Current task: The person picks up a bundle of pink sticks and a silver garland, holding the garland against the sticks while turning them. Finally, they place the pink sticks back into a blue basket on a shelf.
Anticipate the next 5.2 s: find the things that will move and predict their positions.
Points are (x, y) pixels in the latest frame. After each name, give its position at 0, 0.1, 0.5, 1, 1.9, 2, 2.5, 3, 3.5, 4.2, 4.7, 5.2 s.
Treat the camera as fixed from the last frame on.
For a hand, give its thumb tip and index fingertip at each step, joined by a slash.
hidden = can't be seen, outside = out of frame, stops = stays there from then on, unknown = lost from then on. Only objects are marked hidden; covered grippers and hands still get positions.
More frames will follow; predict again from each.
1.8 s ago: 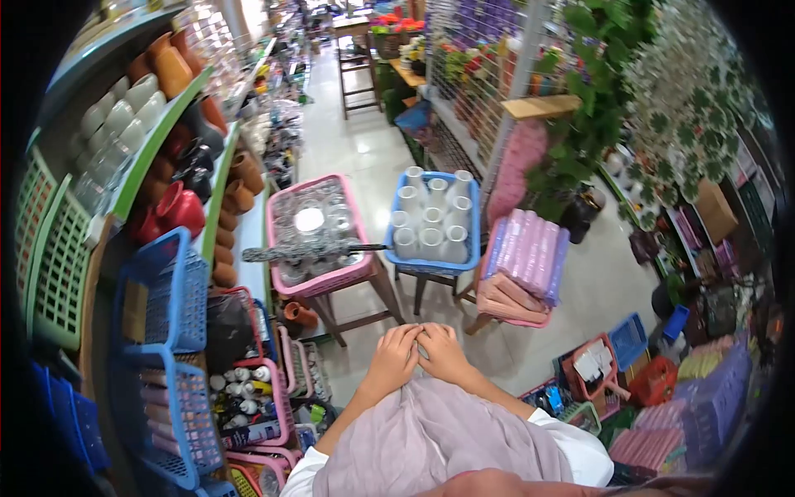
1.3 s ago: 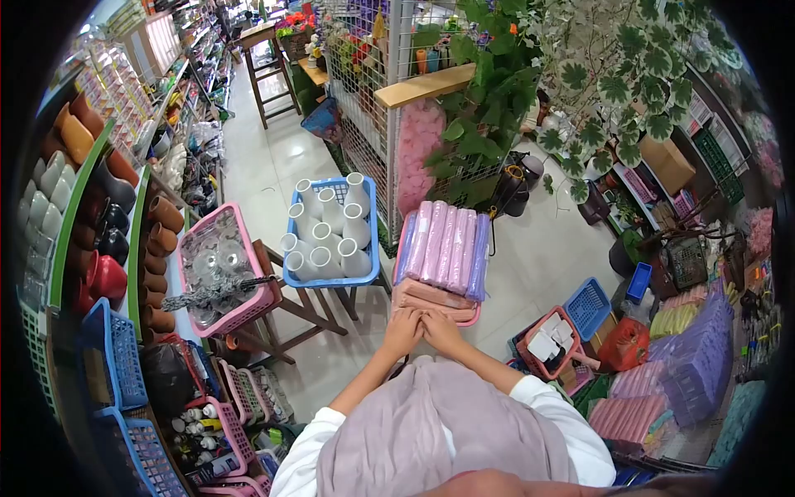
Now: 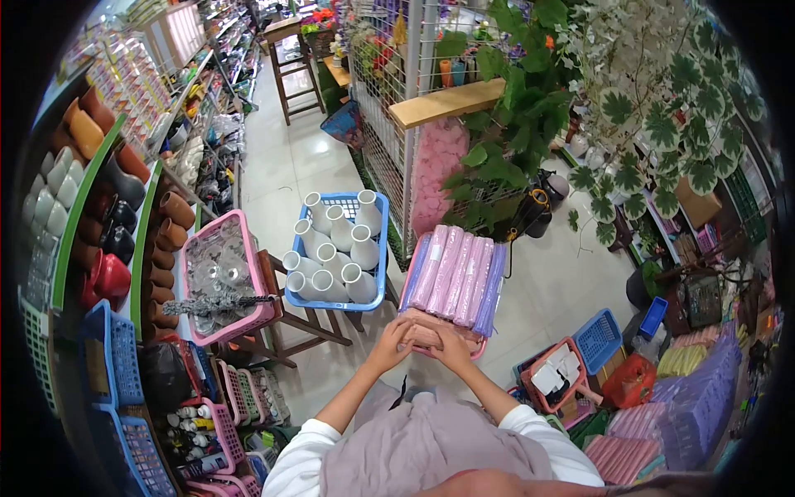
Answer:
gray fluffy duster with black handle: (215, 304) (215, 304) (215, 304) (215, 304) (227, 302) (219, 303) (196, 308) (198, 312) (197, 313) (222, 307) (234, 320) (208, 298)
bundle of peach-pink sticks: (426, 335) (421, 328) (349, 302) (240, 335) (190, 352) (192, 348) (198, 343) (208, 349) (221, 356) (208, 360) (185, 338) (208, 333)
left hand: (411, 343)/(412, 321) (407, 335)/(403, 311) (348, 332)/(330, 311) (232, 366)/(236, 355) (174, 371)/(186, 362) (176, 368)/(187, 359) (177, 360)/(190, 354) (182, 370)/(197, 367) (189, 375)/(206, 375) (179, 371)/(195, 371) (159, 357)/(173, 355) (177, 351)/(193, 352)
right hand: (432, 348)/(435, 329) (426, 344)/(429, 322) (347, 334)/(348, 308) (209, 342)/(210, 328) (256, 324)/(262, 318) (240, 331)/(248, 334) (226, 342)/(233, 335) (226, 346)/(225, 332) (228, 346)/(224, 334) (255, 359)/(253, 345) (266, 362)/(267, 351) (239, 340)/(237, 328)

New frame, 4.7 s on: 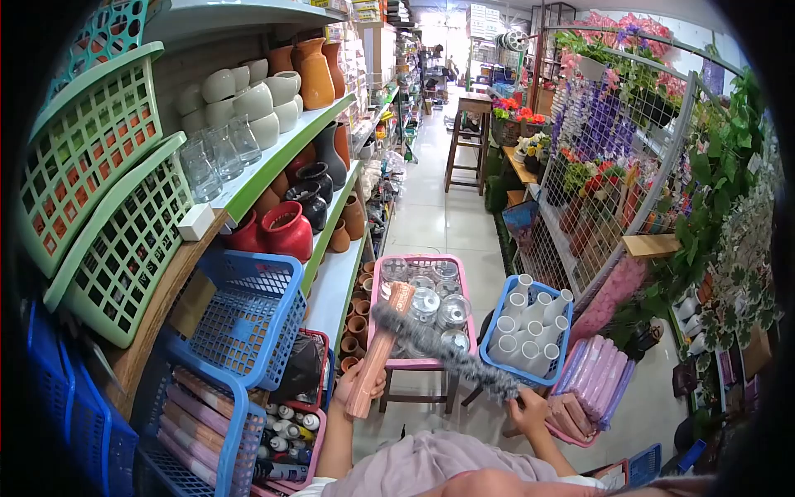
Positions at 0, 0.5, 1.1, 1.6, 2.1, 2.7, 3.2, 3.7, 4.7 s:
gray fluffy duster with black handle: (448, 355) (430, 324) (455, 300) (461, 317) (448, 372) (456, 384) (471, 329) (484, 299) (480, 307)
bundle of peach-pink sticks: (380, 350) (409, 356) (413, 358) (436, 334) (442, 326) (438, 326) (453, 333) (459, 348) (453, 369)
left hand: (360, 359)/(384, 366) (387, 363)/(409, 372) (395, 360)/(416, 368) (417, 343)/(438, 352) (423, 339)/(447, 337) (434, 335)/(445, 322) (438, 343)/(460, 345) (444, 356)/(468, 358) (451, 376)/(447, 359)
right hand: (509, 401)/(515, 392) (491, 377)/(496, 365) (503, 360)/(510, 349) (517, 368)/(523, 358) (523, 389)/(524, 376) (531, 392)/(532, 379) (536, 368)/(538, 357) (542, 345)/(546, 338) (544, 347)/(548, 333)

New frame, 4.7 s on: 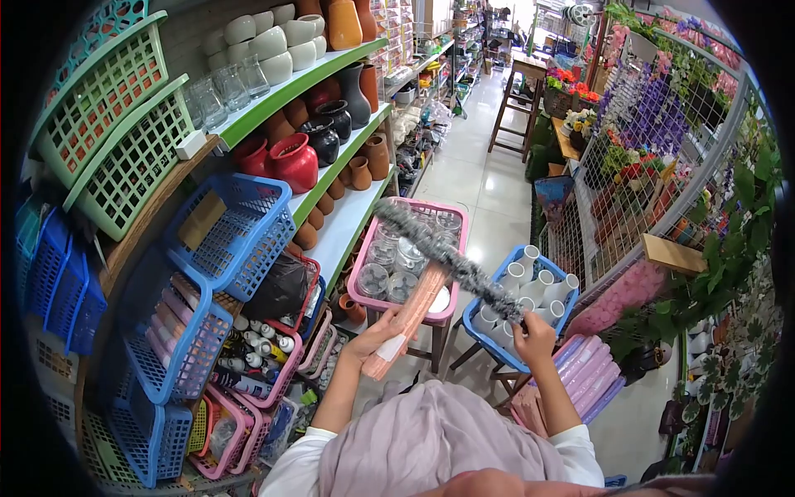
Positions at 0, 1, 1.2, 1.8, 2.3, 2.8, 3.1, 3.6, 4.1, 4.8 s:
gray fluffy duster with black handle: (451, 261) (398, 328) (397, 329) (392, 341) (411, 288) (408, 295) (417, 276) (392, 310) (377, 349) (397, 268)
bundle of peach-pink sticks: (406, 319) (398, 296) (390, 296) (393, 301) (398, 310) (390, 323) (393, 324) (393, 306) (378, 301) (374, 307)
left hand: (399, 324)/(407, 308) (380, 302)/(405, 302) (370, 301)/(404, 302) (380, 297)/(406, 305) (387, 308)/(410, 320) (384, 322)/(404, 325) (383, 317)/(406, 321) (380, 293)/(412, 296) (367, 289)/(392, 290) (379, 300)/(381, 298)
right hand: (514, 326)/(523, 312) (483, 361)/(487, 345) (482, 368)/(485, 352) (482, 370)/(484, 353) (493, 332)/(498, 317) (491, 333)/(495, 318) (499, 322)/(504, 307) (477, 353)/(479, 335) (471, 371)/(473, 354) (473, 339)/(478, 326)

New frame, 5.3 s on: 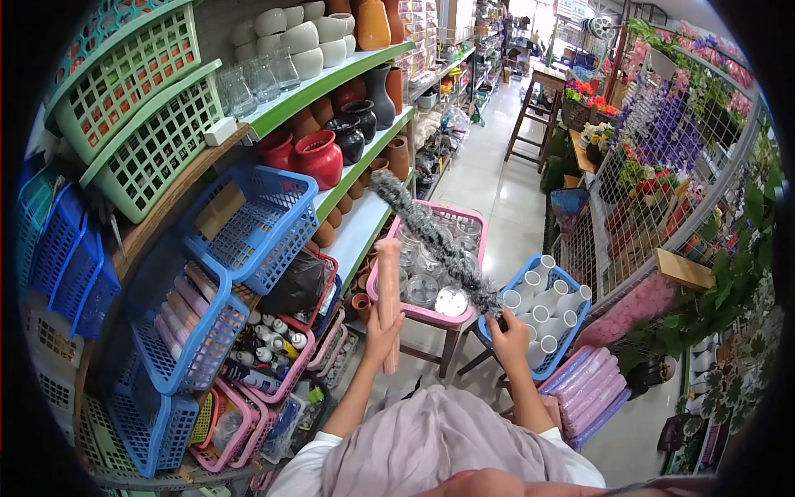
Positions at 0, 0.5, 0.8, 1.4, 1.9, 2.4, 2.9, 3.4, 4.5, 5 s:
gray fluffy duster with black handle: (440, 247) (413, 272) stops
bundle of peach-pink sticks: (389, 306) (356, 324) (351, 325) (343, 315) (225, 324) (177, 336) (163, 338) stops
left hand: (400, 316)/(388, 301) (368, 327)/(360, 320) (364, 328)/(358, 322) (354, 324)/(346, 316) (231, 337)/(214, 328) (145, 316)/(142, 306) (155, 339)/(151, 327) (173, 359)/(168, 353) (174, 355)/(154, 331) (345, 344)/(342, 305)
right hand: (489, 317)/(495, 313) (451, 305)/(460, 297) (453, 304)/(464, 291) (375, 331)/(371, 317) (245, 343)/(241, 326) (152, 318)/(165, 325) (151, 336)/(161, 342) (165, 352)/(171, 355) (177, 350)/(162, 328) (353, 347)/(352, 309)

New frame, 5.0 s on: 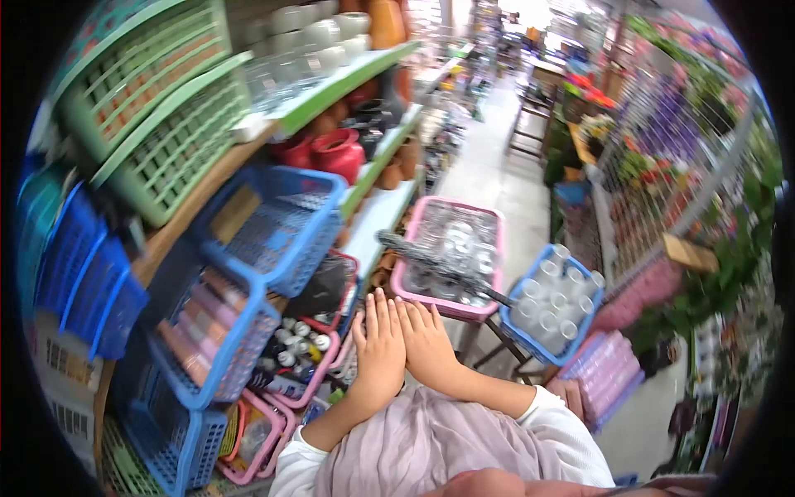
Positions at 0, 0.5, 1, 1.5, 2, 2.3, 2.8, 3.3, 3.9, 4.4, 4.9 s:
gray fluffy duster with black handle: (443, 268) (443, 268) (443, 268) (443, 268) (443, 268) (443, 268) (443, 268) (431, 260) (437, 268) (346, 277) (330, 313)
bundle of peach-pink sticks: hidden (591, 403) (591, 403) (591, 400) (608, 394) (606, 370) (506, 341) (402, 311) (364, 292) (344, 279) (337, 303)
left hand: (394, 339)/(391, 300) (577, 388)/(591, 371) (567, 393)/(576, 375) (571, 403)/(576, 389) (593, 387)/(594, 375) (579, 356)/(581, 343) (459, 338)/(472, 326) (384, 314)/(412, 316) (351, 296)/(380, 303) (334, 289)/(367, 293) (329, 316)/(357, 313)
right hand: (400, 341)/(399, 303) (584, 384)/(591, 374) (577, 408)/(583, 399) (571, 412)/(583, 400) (589, 410)/(597, 400) (588, 386)/(592, 379) (487, 341)/(484, 330) (477, 289)/(485, 278) (470, 306)/(479, 303) (423, 315)/(424, 302) (414, 308)/(414, 290)

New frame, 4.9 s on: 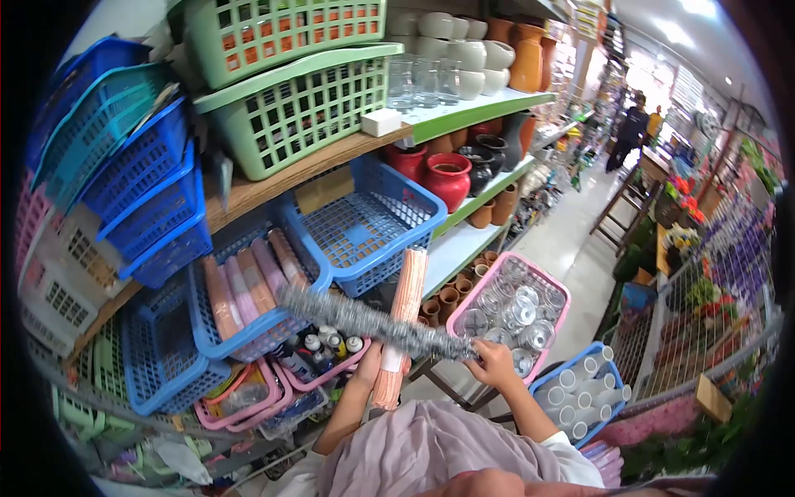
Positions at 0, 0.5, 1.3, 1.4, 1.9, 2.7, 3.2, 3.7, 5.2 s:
gray fluffy duster with black handle: (379, 326) (348, 363) (313, 381) (307, 389) (279, 400) (283, 395) (293, 407) (320, 438) (272, 377)
bundle of peach-pink sticks: (400, 329) (370, 379) (331, 474) (325, 469) (289, 466) (281, 444) (272, 413) (262, 396) (292, 451)
left hand: (381, 333)/(409, 341) (351, 388)/(383, 384) (315, 481)/(337, 463) (313, 481)/(339, 465) (277, 476)/(301, 463) (267, 453)/(296, 445) (257, 422)/(282, 408) (255, 411)/(272, 391) (278, 458)/(307, 446)
right hand: (464, 359)/(471, 343) (446, 358)/(443, 337) (408, 374)/(398, 354) (401, 379)/(390, 359) (369, 398)/(359, 378) (370, 390)/(359, 368) (384, 411)/(379, 391) (402, 420)/(390, 401) (375, 409)/(363, 387)

